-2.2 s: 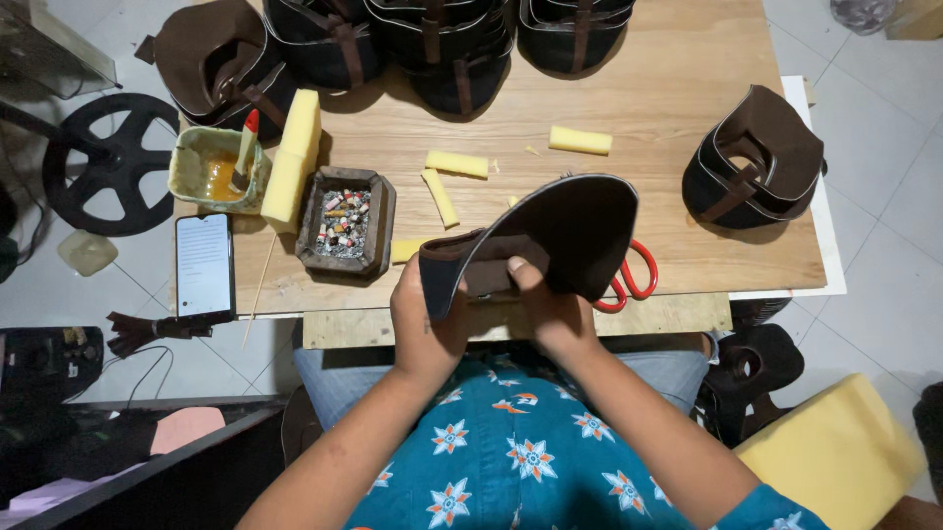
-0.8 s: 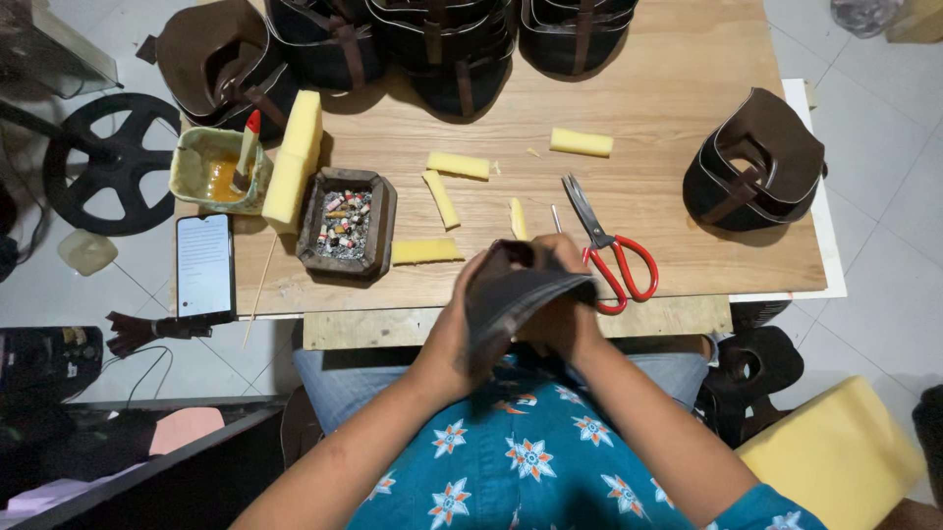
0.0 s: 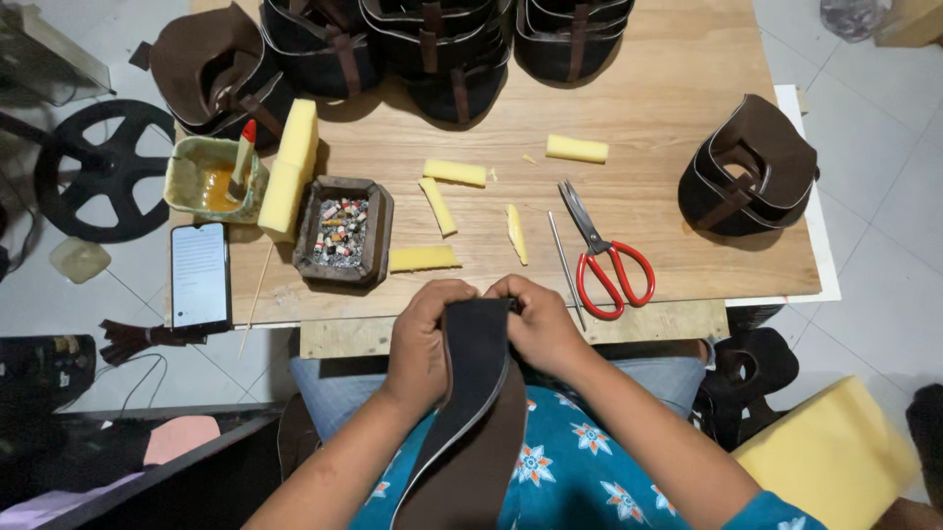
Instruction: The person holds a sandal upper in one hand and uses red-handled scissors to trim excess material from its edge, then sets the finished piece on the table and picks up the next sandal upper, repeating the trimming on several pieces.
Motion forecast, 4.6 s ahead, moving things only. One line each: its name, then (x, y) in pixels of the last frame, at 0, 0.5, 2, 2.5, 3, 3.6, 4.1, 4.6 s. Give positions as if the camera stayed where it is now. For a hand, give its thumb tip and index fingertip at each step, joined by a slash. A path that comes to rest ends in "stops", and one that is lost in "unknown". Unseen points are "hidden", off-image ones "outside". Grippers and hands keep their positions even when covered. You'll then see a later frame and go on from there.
red-handled scissors: (600, 252) (600, 252) (597, 251) (577, 285) (530, 339) stops
black and brown sandal upper: (471, 397) (470, 390) (436, 288) (449, 257) (447, 266) (444, 264) (437, 242) (434, 239)
left hand: (481, 319)/(472, 297) (466, 308)/(456, 289) (451, 316)/(446, 267) (473, 285)/(456, 227) (469, 276)/(449, 224) (469, 279)/(451, 224) (469, 277)/(443, 211) (463, 276)/(439, 213)
right hand: (486, 310)/(489, 304) (486, 329)/(483, 306) (600, 291)/(625, 278) (562, 344)/(559, 296) (542, 378)/(515, 349) (545, 380)/(517, 363) (545, 376)/(515, 364) (537, 380)/(510, 366)

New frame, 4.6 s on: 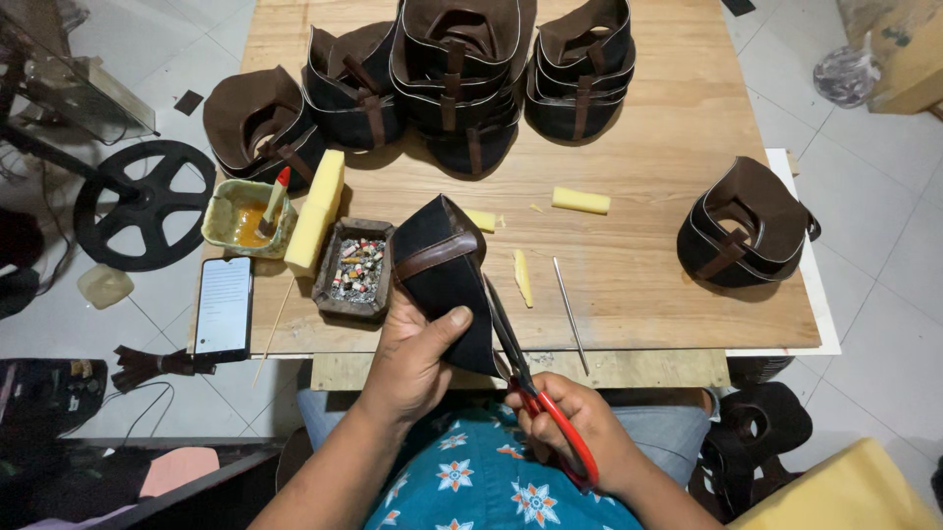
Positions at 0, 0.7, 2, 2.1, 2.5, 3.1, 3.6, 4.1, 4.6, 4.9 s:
black and brown sandal upper: (445, 280) (452, 284) (457, 290) (462, 297) (457, 293) (447, 290) (456, 294) (465, 295) (474, 294) (478, 295)
left hand: (470, 315)/(450, 257) (472, 329)/(465, 271) (474, 315)/(465, 269) (480, 319)/(471, 278) (467, 314)/(452, 258) (464, 316)/(456, 272) (463, 306)/(452, 271) (467, 305)/(456, 262) (470, 300)/(460, 264) (445, 296)/(466, 263)
right hand: (538, 420)/(512, 406) (571, 405)/(511, 416) (532, 407)/(518, 406) (535, 404)/(518, 404) (540, 411)/(512, 407) (514, 418)/(523, 395) (523, 421)/(522, 411) (535, 417)/(518, 411) stops

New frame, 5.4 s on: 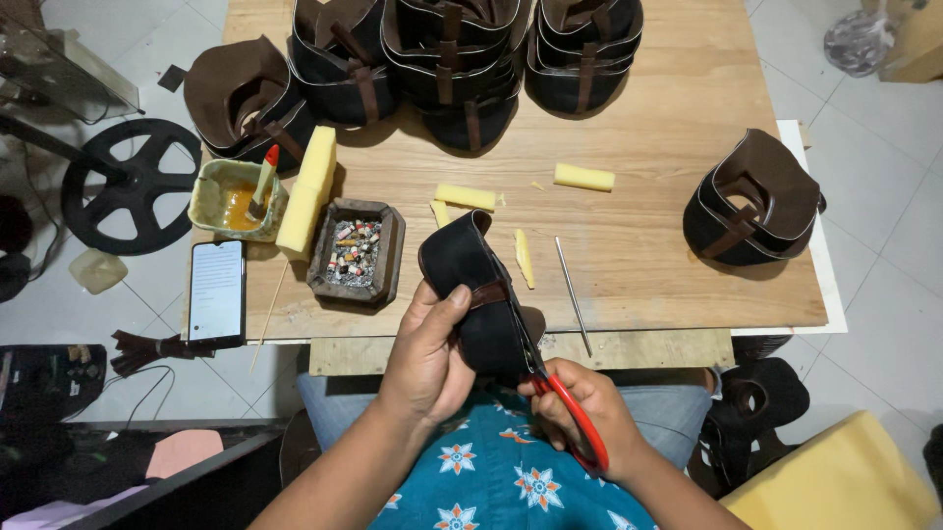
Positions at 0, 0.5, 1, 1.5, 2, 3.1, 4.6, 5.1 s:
red-handled scissors: (539, 370) (544, 369) (557, 355) (551, 357) (549, 361) (637, 321) (671, 251) (799, 173)
black and brown sandal upper: (479, 291) (484, 301) (491, 302) (477, 290) (489, 296) (551, 287) (660, 188) (653, 192)
black and brown sandal upper: (734, 236) (734, 236) (734, 236) (734, 236) (734, 236) (734, 236) (734, 236) (745, 212)
left hand: (464, 293)/(470, 264) (482, 310)/(479, 269) (481, 309)/(480, 264) (479, 302)/(473, 249) (481, 314)/(479, 263) (512, 408)/(516, 402) (510, 359)/(508, 316) (481, 354)/(488, 336)
right hand: (543, 391)/(524, 391) (534, 394)/(528, 383) (545, 376)/(547, 379) (545, 398)/(546, 382) (544, 407)/(544, 373) (603, 340)/(614, 336) (665, 286)/(701, 248) (776, 185)/(816, 178)

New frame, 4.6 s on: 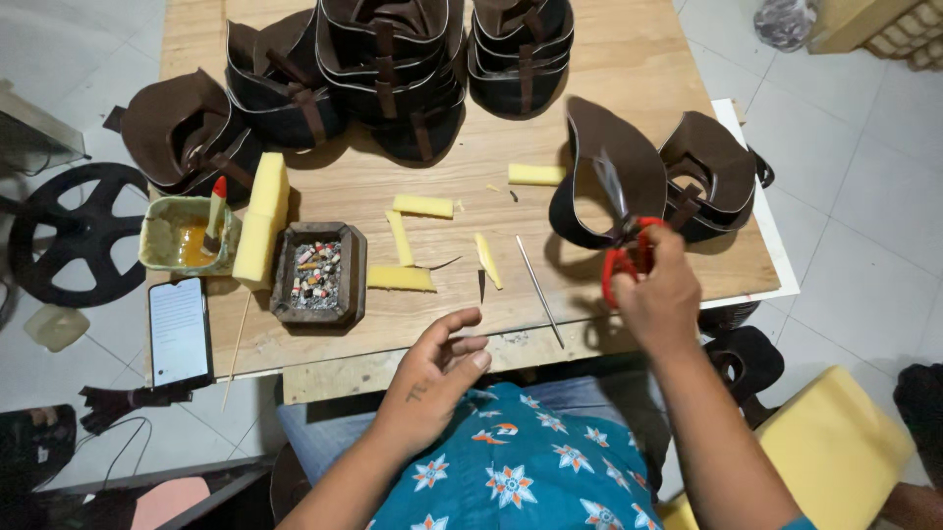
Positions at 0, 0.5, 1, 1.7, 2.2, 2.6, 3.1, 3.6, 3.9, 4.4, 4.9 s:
red-handled scissors: (626, 236) (734, 149) (817, 195) (707, 287) (547, 359) (532, 370) (530, 369) (530, 377) (534, 376) (620, 303) (583, 337)
black and brown sandal upper: (709, 166) (702, 152) (701, 180) (551, 289) (411, 290) (407, 298) (417, 289) (417, 290) (428, 299) (447, 283) (460, 283)
black and brown sandal upper: (701, 215) (685, 191) (678, 215) (491, 261) stops
left hand: (483, 361)/(477, 318) (456, 359)/(462, 341) (475, 360)/(480, 341) (467, 342)/(437, 288) (447, 320)/(442, 266) (450, 317)/(444, 267) (462, 322)/(457, 278) (468, 333)/(467, 284) (475, 345)/(467, 283) (473, 345)/(487, 296) (496, 346)/(507, 306)
right hand: (625, 270)/(653, 230) (715, 162)/(750, 151) (737, 208)/(794, 203) (617, 322)/(646, 287) (553, 395)/(539, 355) (539, 404)/(524, 392) (538, 406)/(524, 391) (545, 411)/(528, 403) (550, 409)/(530, 405) (569, 363)/(583, 314) (531, 371)/(561, 326)

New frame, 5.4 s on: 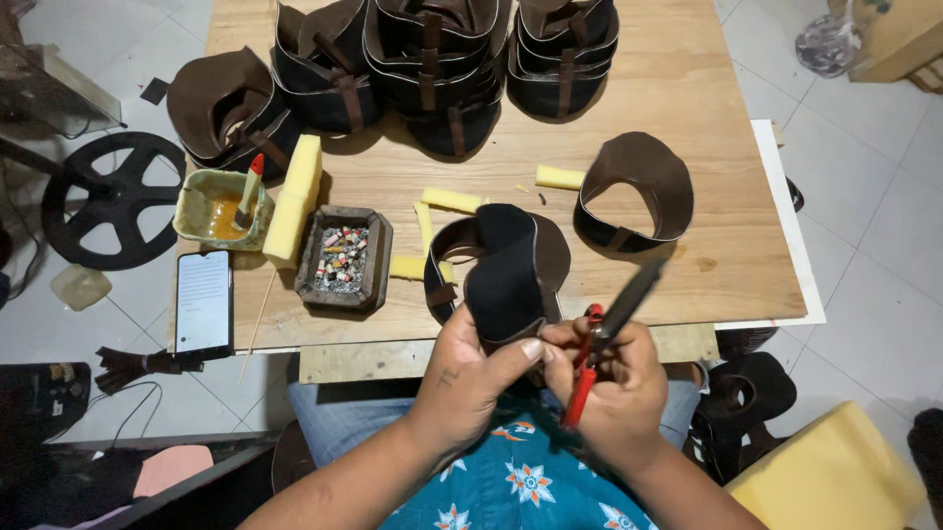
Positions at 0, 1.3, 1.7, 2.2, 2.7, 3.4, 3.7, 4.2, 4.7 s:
red-handled scissors: (601, 336) (553, 385) (554, 381) (554, 382) (560, 374) (561, 376) (561, 375) (561, 378) (675, 349)
black and brown sandal upper: (508, 283) (479, 308) (487, 313) (495, 322) (502, 325) (485, 293) (486, 295) (485, 297) (561, 298)
left hand: (532, 346)/(535, 302) (492, 305)/(480, 262) (508, 322)/(489, 259) (515, 340)/(502, 278) (526, 346)/(512, 284) (516, 317)/(501, 265) (516, 320)/(501, 267) (512, 320)/(497, 268) (575, 424)/(585, 367)
right hand: (548, 359)/(582, 329) (551, 415)/(541, 403) (543, 419)/(541, 392) (543, 416)/(541, 393) (550, 408)/(550, 392) (550, 420)/(546, 377) (552, 414)/(550, 390) (551, 425)/(555, 395) (607, 403)/(634, 350)

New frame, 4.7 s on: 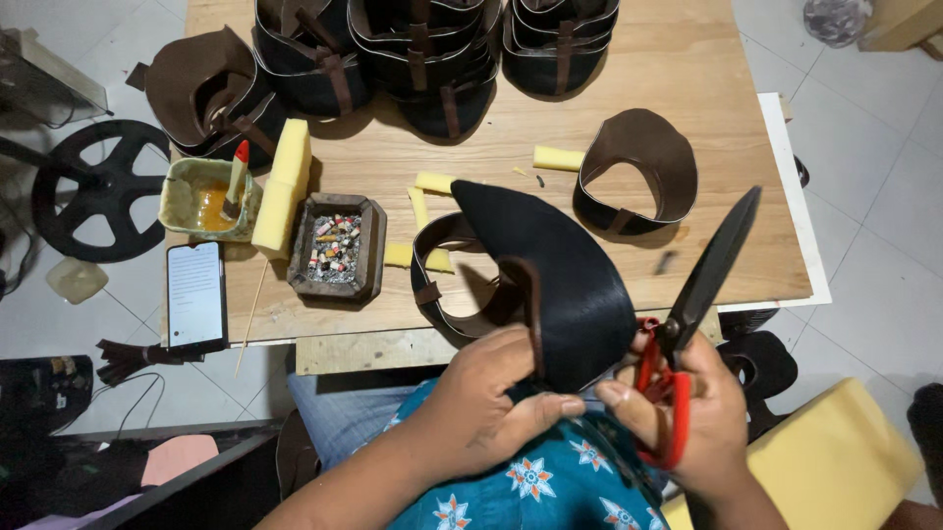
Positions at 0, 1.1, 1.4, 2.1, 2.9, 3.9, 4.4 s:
red-handled scissors: (678, 336) (515, 326) (557, 308) (522, 289) (524, 353) stops
black and brown sandal upper: (560, 287) (635, 154) stops
black and brown sandal upper: (471, 275) (496, 269) (485, 263) (437, 278) (417, 269) (420, 258) (423, 244)
left hand: (576, 416)/(586, 357) (415, 283)/(420, 275) (486, 332)/(493, 298) (462, 320)/(456, 275) (455, 299)/(440, 256) (461, 301)/(466, 275) (437, 286)/(422, 225)
right hand: (608, 391)/(636, 337) (521, 348)/(524, 314) (539, 330)/(547, 290) (530, 315)/(551, 289) (530, 389)/(521, 371) (534, 398)/(528, 378) (537, 389)/(528, 377)

